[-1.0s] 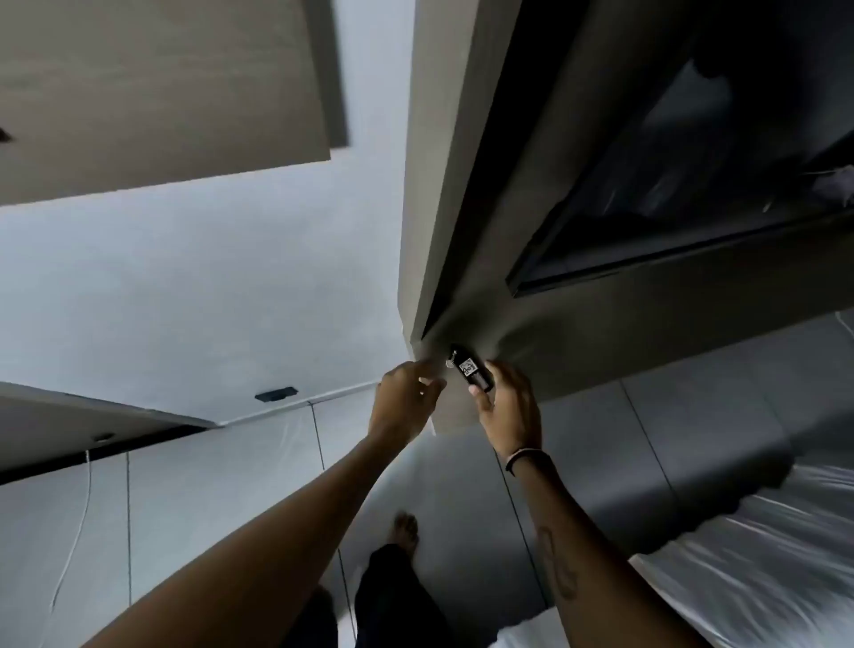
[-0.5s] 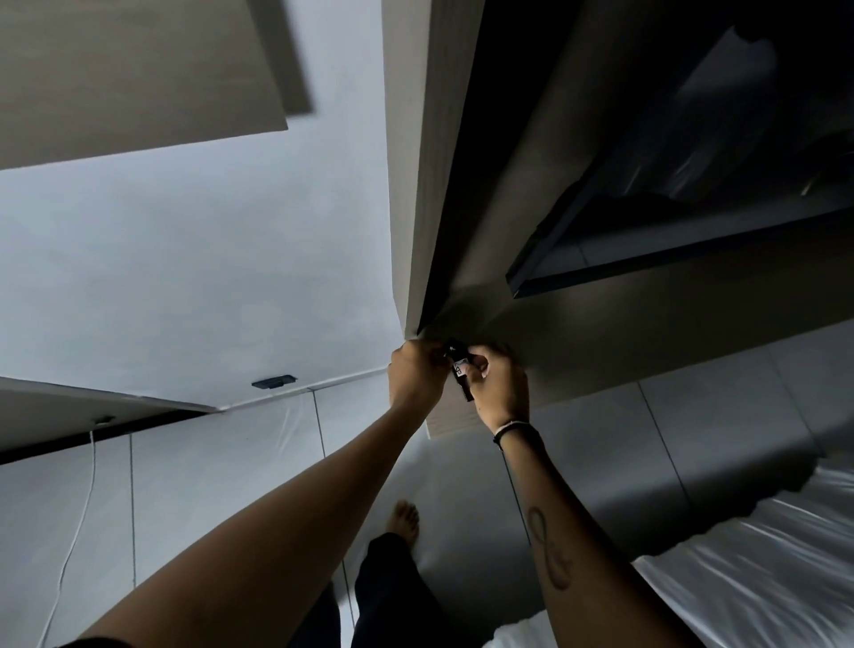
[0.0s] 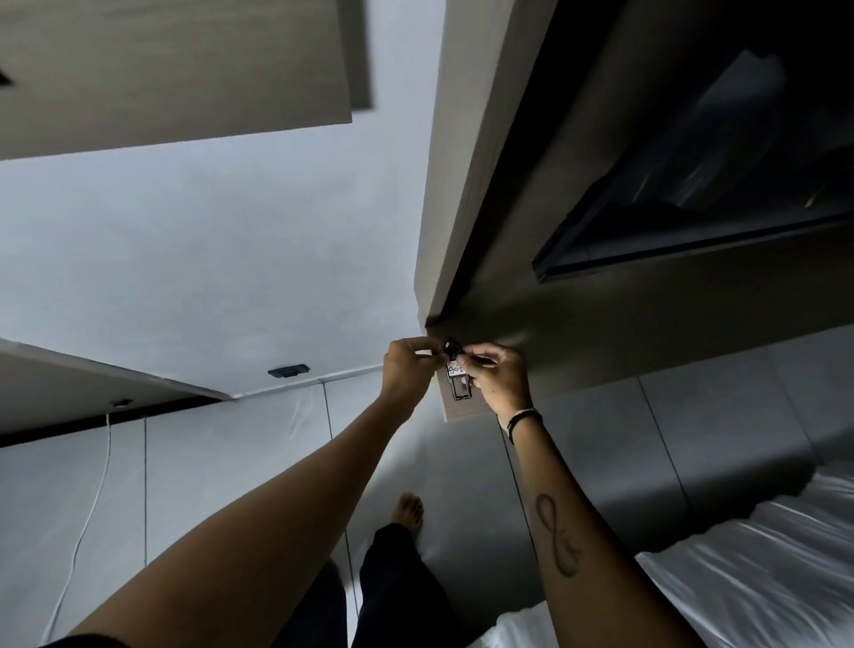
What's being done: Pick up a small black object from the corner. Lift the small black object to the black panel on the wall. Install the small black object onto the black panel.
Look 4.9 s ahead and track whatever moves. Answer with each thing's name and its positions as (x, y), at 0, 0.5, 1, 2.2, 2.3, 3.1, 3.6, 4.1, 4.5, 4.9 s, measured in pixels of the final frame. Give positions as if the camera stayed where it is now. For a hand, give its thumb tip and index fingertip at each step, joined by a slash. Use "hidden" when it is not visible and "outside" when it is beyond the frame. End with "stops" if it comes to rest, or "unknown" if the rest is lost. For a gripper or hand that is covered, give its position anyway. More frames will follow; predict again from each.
small black key fob with white label: (456, 369) (313, 356) outside hidden hidden hidden outside outside outside outside
left hand: (441, 362)/(447, 356) (295, 354)/(296, 341) outside unknown
right hand: (461, 365)/(462, 359) (317, 349)/(321, 343) outside unknown

